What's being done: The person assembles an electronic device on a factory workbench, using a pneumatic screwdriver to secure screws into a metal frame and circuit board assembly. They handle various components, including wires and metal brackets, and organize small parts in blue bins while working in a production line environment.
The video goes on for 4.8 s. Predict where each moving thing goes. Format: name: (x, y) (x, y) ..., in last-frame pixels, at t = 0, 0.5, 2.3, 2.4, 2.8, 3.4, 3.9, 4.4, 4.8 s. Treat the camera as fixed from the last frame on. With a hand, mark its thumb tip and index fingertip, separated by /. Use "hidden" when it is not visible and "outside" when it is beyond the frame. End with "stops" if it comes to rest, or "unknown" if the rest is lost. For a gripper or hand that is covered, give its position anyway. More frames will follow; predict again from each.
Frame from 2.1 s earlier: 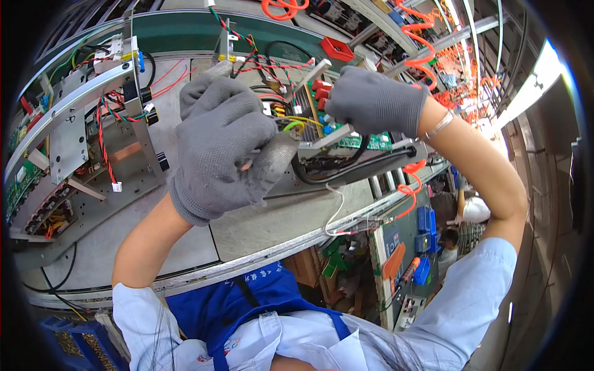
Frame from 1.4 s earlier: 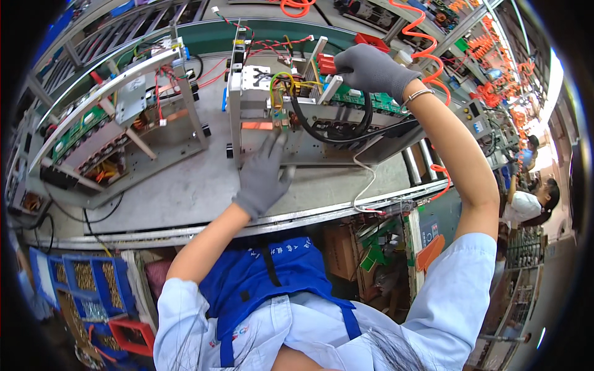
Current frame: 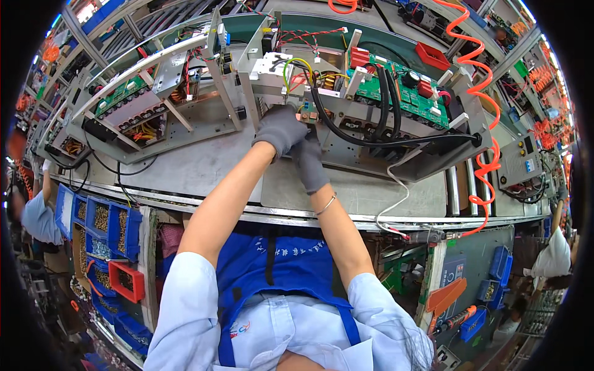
pneumatic screwdriver with orange coiled hose: (425, 237) hidden (416, 235) (418, 238) (443, 254) (311, 258) (304, 251) (307, 247) (329, 244)
left hand: (302, 130)/(294, 116) (306, 178)/(299, 149) (136, 217)/(138, 211) (163, 216)/(164, 212) (275, 206)/(281, 204) (262, 168)/(277, 180) (250, 174)/(264, 180) (254, 174)/(260, 184) (252, 142)/(274, 151)
right hand: (294, 130)/(293, 121) (319, 132)/(301, 126) (421, 238)/(414, 239) (410, 239)/(412, 237) (432, 259)/(434, 256) (332, 274)/(300, 239) (318, 268)/(298, 234) (329, 259)/(298, 235) (350, 258)/(319, 227)

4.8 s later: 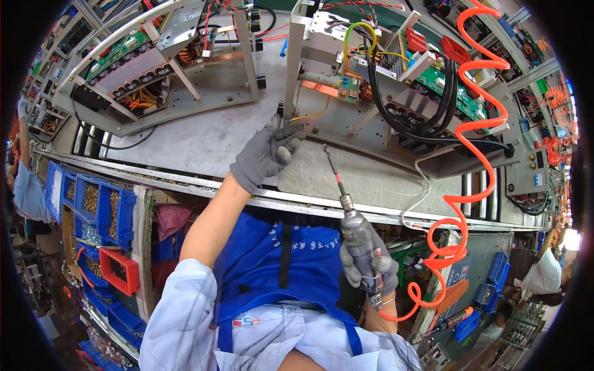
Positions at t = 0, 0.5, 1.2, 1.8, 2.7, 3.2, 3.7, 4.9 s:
pneumatic screwdriver with orange coiled hose: (359, 241) (371, 242) (333, 212) (333, 221) (331, 232) (332, 235) (350, 233) (350, 229)
thin yellow ground wire: (316, 113) (311, 107) (305, 100) (312, 108) stops
left hand: (273, 115)/(297, 127) (305, 113)/(320, 116) (308, 129)/(306, 124) (304, 136)/(305, 134) (298, 133)/(302, 149) (301, 144)/(302, 155) (286, 118)/(303, 121) (276, 117)/(297, 124)
right hand: (387, 261)/(347, 220) (392, 265)/(362, 223) (337, 228)/(329, 194) (332, 242)/(332, 200) (337, 259)/(327, 212) (346, 260)/(325, 216) (360, 257)/(343, 211) (356, 255)/(348, 208)

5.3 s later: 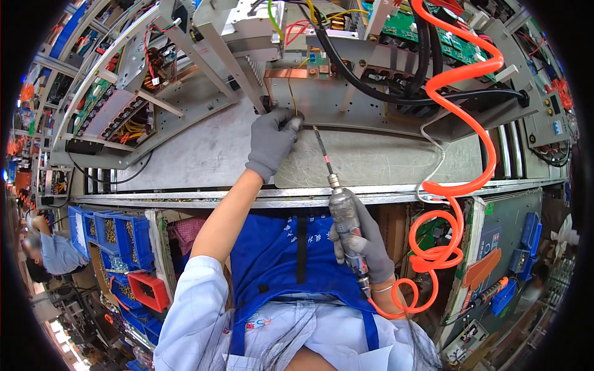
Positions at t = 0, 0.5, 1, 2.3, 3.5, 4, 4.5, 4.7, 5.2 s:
pneumatic screwdriver with orange coiled hose: (345, 217) (327, 209) (309, 203) (303, 201) (483, 204) hidden hidden hidden (458, 183)
flat metal bracket plate: hidden hidden hidden hidden hidden hidden (158, 336) (143, 339) (231, 211)
left hand: (299, 118)/(299, 119) (298, 118)/(295, 118) (293, 118)/(288, 111) (295, 121)/(292, 113) (271, 159)/(266, 145) (141, 286)/(128, 285) (160, 345)/(163, 348) (145, 347)/(146, 348) (195, 227)/(198, 215)
right hand: (348, 244)/(346, 194) (328, 233)/(332, 187) (309, 221)/(316, 185) (287, 216)/(311, 184) (469, 208)/(487, 192) (404, 129)/(411, 103) (366, 108)/(367, 74) (417, 83)/(427, 40) outside

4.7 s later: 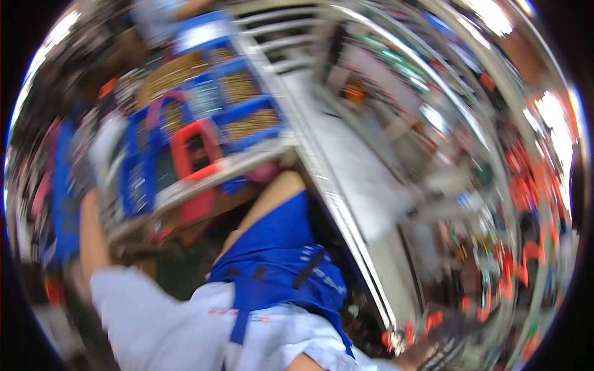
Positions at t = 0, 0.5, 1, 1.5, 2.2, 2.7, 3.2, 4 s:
flat metal bracket plate: (107, 148) (346, 225) (405, 264) (402, 256) (402, 256) (402, 256) (402, 256) (385, 247)
long yellow-green wire: hidden hidden hidden (489, 227) (484, 230) (486, 225) (500, 274) (499, 247)
left hand: (101, 155)/(98, 156) (327, 205)/(329, 199) (408, 249)/(419, 240) (503, 229)/(502, 225) (504, 230)/(500, 221) (500, 225)/(496, 220) (465, 243)/(468, 235) (388, 232)/(395, 226)
right hand: (469, 288)/(487, 282) (502, 231)/(504, 229) (491, 228)/(493, 225) (504, 244)/(503, 237) (502, 242)/(507, 230) (503, 241)/(507, 240) (527, 304)/(528, 291) (402, 268)/(412, 267)

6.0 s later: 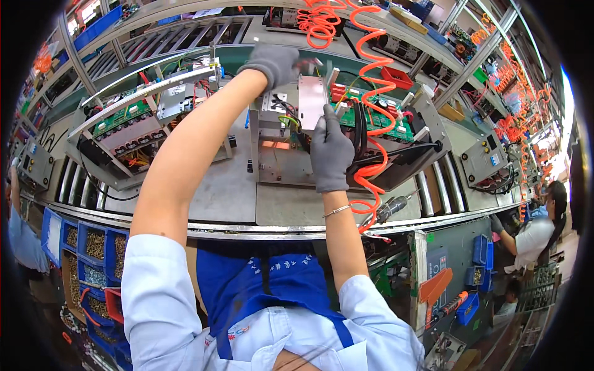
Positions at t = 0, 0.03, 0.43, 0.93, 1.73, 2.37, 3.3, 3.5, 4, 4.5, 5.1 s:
pneumatic screwdriver with orange coiled hose: (392, 208) (392, 208) (392, 208) hidden hidden hidden hidden (370, 209) (441, 241) (443, 192) (445, 173)
left hand: (287, 77)/(294, 61) (288, 76)/(291, 60) (297, 207)/(304, 193) (115, 226)/(100, 212) (99, 271)/(96, 271) (133, 300)/(131, 297) (172, 244)/(172, 232) (256, 209)/(272, 207) (315, 187)/(332, 195) (307, 158)/(323, 162) (311, 145)/(326, 151)
right hand: (323, 123)/(329, 109) (322, 122)/(328, 108) (324, 137)/(335, 118) (399, 225)/(397, 202) (379, 226)/(380, 211) (333, 232)/(337, 212) (316, 241)/(317, 206) (361, 234)/(371, 193) (443, 242)/(469, 198) (448, 190)/(457, 137) (450, 170)/(455, 123)

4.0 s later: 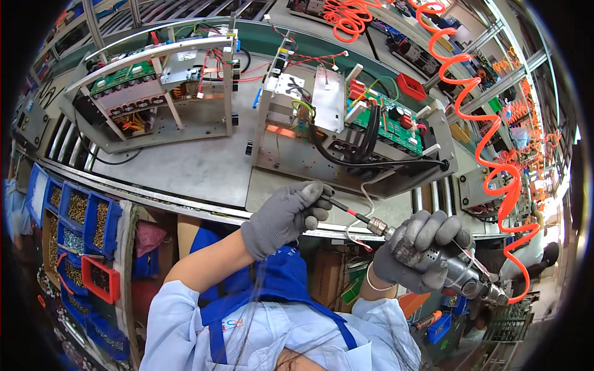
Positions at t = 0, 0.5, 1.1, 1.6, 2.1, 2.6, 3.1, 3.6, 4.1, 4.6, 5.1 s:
pneumatic screwdriver with orange coiled hose: (436, 262) (448, 214) (454, 196) (458, 177) (420, 33) (406, 31) (406, 34) (402, 32) (393, 27) (380, 20) (412, 25)
left hand: (312, 182)/(328, 193) (309, 150)/(325, 157) (314, 136)/(329, 146) (310, 135)/(322, 151) (329, 121)/(324, 136) (325, 126)/(319, 140) (328, 123)/(322, 133) (327, 123)/(321, 135) (327, 123)/(319, 138) (326, 125)/(319, 139) (300, 155)/(305, 157)
right hand: (441, 266)/(474, 226) (457, 215)/(475, 161) (463, 195)/(477, 147) (478, 174)/(488, 130) (395, 17)/(399, 8) (379, 18)/(384, 10) (379, 21)/(381, 15) (377, 21)/(380, 15) (372, 16)/(373, 14) (362, 12)/(361, 10) (399, 8)/(397, 12)

